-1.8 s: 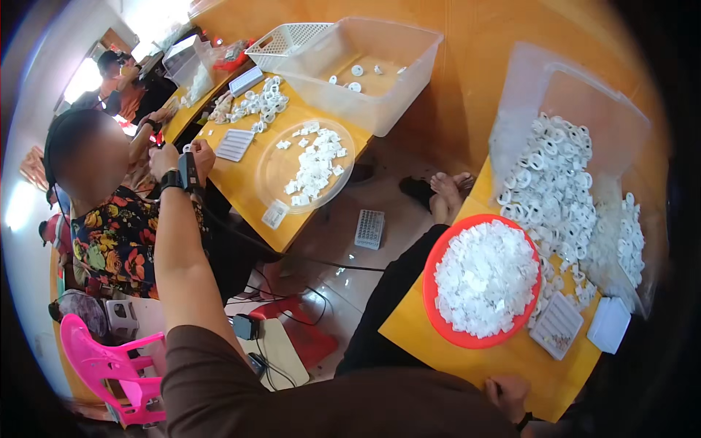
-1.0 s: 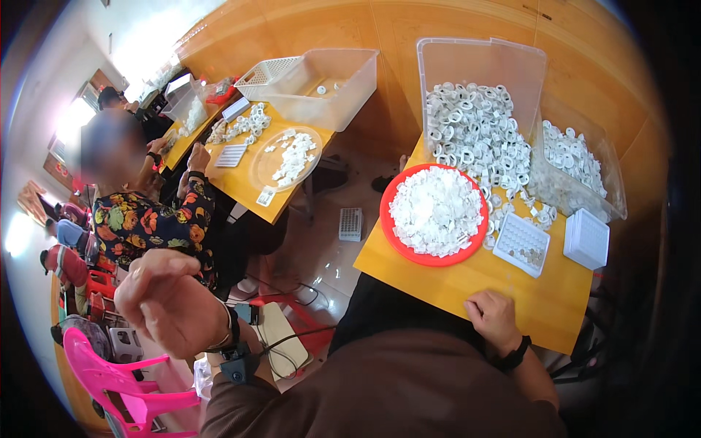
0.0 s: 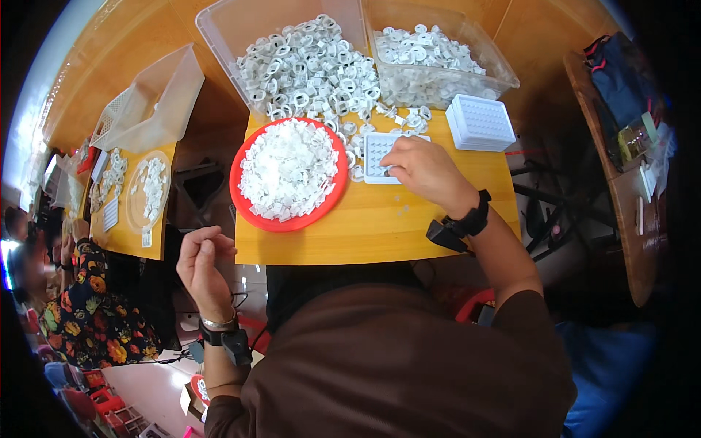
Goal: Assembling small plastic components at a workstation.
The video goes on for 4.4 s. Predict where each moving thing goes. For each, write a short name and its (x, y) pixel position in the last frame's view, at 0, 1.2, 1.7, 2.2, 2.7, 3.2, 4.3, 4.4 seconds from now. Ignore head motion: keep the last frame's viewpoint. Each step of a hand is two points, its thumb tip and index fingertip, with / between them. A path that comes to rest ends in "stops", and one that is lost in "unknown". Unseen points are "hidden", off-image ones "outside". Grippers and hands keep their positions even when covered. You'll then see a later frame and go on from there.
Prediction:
round white plastic housing: hidden hidden hidden (318, 211) (312, 222) (305, 224) stops
left hand: (205, 240)/(216, 230) (279, 253)/(291, 251) (279, 252)/(291, 250) (295, 205)/(318, 200) (295, 220)/(308, 213) (287, 221)/(298, 216) (293, 224)/(298, 217) (294, 223)/(299, 217)
right hand: (396, 169)/(391, 164) (352, 146)/(350, 143) (359, 132)/(355, 127) (324, 201)/(319, 198) (329, 206)/(324, 203) (421, 160)/(420, 157) (318, 219)/(322, 217) (319, 221)/(322, 218)

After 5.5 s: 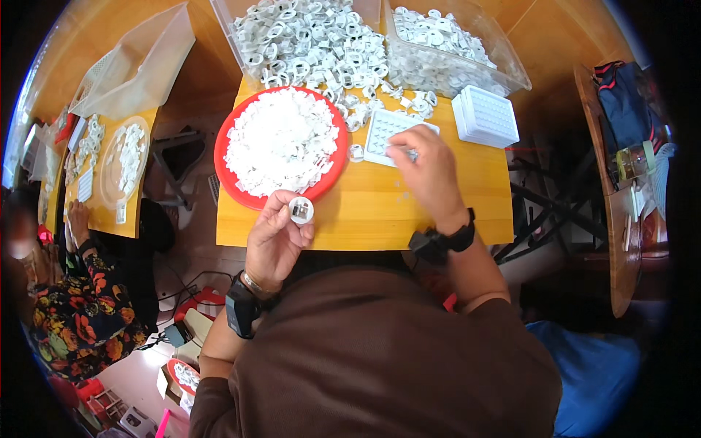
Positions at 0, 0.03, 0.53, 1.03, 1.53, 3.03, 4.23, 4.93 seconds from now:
round white plastic housing: (301, 210) (300, 210) (302, 208) (307, 206) (310, 209) (310, 211) (282, 210) (286, 207)
small silver button cell: hidden hidden (393, 153) (309, 203) (312, 209) hidden hidden hidden
left hand: (283, 209)/(295, 202) (283, 208)/(295, 202) (283, 208)/(294, 201) (292, 209)/(295, 197) (297, 210)/(301, 202) (297, 206)/(305, 205) (267, 211)/(275, 204) (272, 206)/(280, 200)
right hand: (383, 156)/(385, 151) (391, 153)/(394, 148) (400, 150)/(405, 150) (324, 202)/(325, 199) (322, 207)/(326, 205) (312, 206)/(314, 204) (309, 150)/(311, 148) (316, 143)/(309, 143)

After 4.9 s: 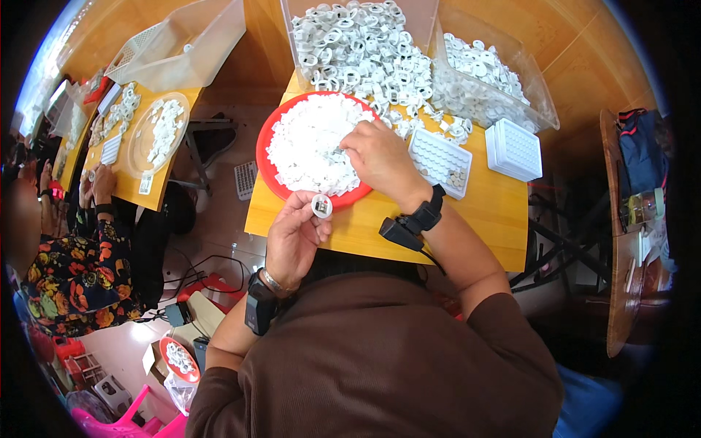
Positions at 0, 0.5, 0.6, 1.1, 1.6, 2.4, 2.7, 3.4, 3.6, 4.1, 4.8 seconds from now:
small white plastic cover: hidden hidden hidden hidden hidden hidden (340, 140) (340, 156) (334, 169) (327, 187) (327, 197)
right hand: (356, 150)/(349, 149) (356, 157)/(349, 158) (351, 155)/(348, 155) (346, 150)/(346, 151) (356, 137)/(358, 140) (341, 150)/(347, 147) (343, 141)/(347, 138) (345, 159)/(339, 156) (338, 174)/(331, 165) (332, 190)/(324, 182) (330, 197)/(324, 193)

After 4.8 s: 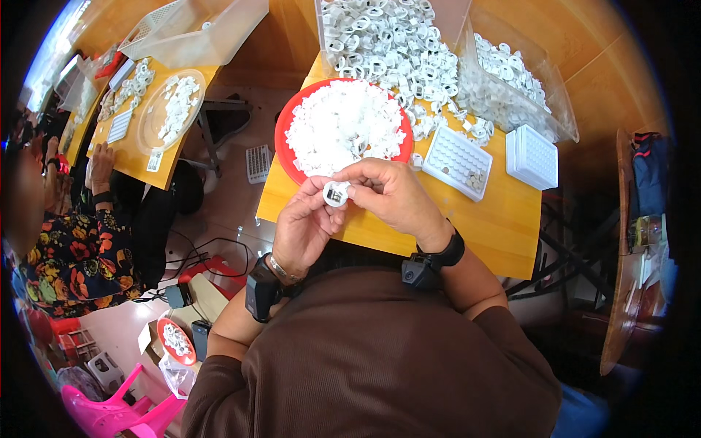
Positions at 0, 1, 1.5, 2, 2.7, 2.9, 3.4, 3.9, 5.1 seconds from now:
round white plastic housing: (335, 194) (341, 184) (344, 180) (342, 181) (338, 182) (340, 187) (328, 184) (329, 182) (347, 201)
left hand: (317, 191)/(330, 183) (329, 182)/(338, 173) (330, 179)/(338, 168) (328, 180)/(337, 169) (323, 179)/(333, 170) (324, 182)/(335, 173) (312, 186)/(326, 168) (317, 180)/(325, 167) (332, 197)/(342, 193)
right hand: (348, 188)/(342, 183) (351, 180)/(351, 175) (354, 176)/(355, 171) (354, 176)/(354, 173) (356, 184)/(348, 167) (351, 188)/(340, 169) (426, 159)/(431, 159) (635, 252)/(636, 255) (379, 143)/(384, 138)

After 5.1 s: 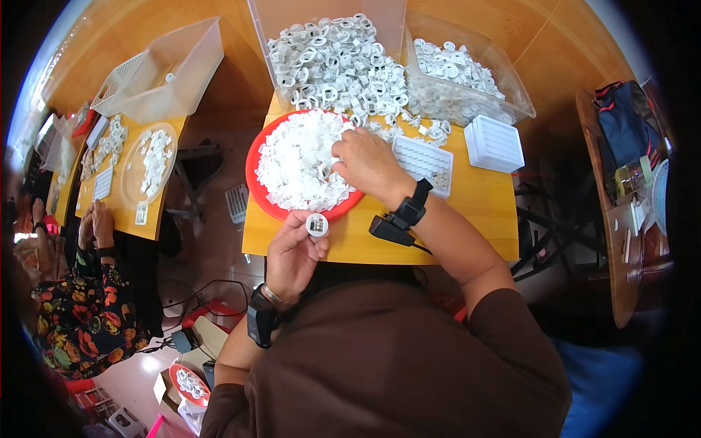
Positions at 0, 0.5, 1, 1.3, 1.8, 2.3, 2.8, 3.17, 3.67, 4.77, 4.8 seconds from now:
round white plastic housing: (317, 224) (317, 223) (312, 209) (315, 212) (308, 211) (302, 208) (312, 210) (316, 210) (315, 212) (324, 211) (324, 211)
small white plastic cover: hidden (339, 145) (327, 176) (325, 187) (319, 197) (324, 211) (317, 206) (321, 204) (317, 210) (326, 210) (326, 210)
left hand: (302, 223)/(311, 218) (302, 222)/(311, 216) (298, 210)/(308, 202) (300, 213)/(310, 202) (294, 210)/(304, 200) (287, 210)/(297, 199) (296, 208)/(307, 198) (301, 209)/(313, 200) (301, 208)/(310, 198) (320, 219)/(324, 199) (320, 218)/(324, 199)
right hand: (339, 165)/(342, 159) (339, 153)/(341, 154) (335, 181)/(326, 170) (327, 189)/(327, 186) (323, 200)/(318, 197) (329, 207)/(324, 204) (322, 207)/(319, 200) (326, 203)/(325, 197) (323, 209)/(325, 205) (335, 208)/(336, 199) (335, 208)/(336, 199)

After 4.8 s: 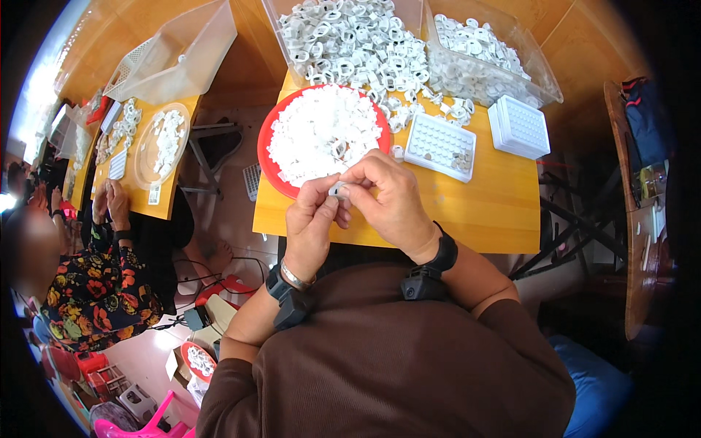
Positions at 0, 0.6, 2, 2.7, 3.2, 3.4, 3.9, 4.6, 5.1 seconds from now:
round white plastic housing: (337, 191) (332, 187) (338, 198) (333, 194) (328, 202) (325, 205) hidden hidden hidden
left hand: (333, 198)/(338, 177) (324, 196)/(331, 175) (328, 214)/(343, 185) (326, 201)/(334, 186) (322, 206)/(332, 199) (321, 210)/(331, 200) (325, 208)/(335, 191) (321, 210)/(330, 196) (311, 205)/(319, 193)
right hand: (349, 187)/(350, 178) (341, 193)/(340, 185) (342, 200)/(348, 194) (345, 195)/(341, 186) (340, 206)/(338, 199) (337, 204)/(337, 199) (490, 39)/(489, 34) (399, 108)/(396, 105) (347, 147)/(343, 142)

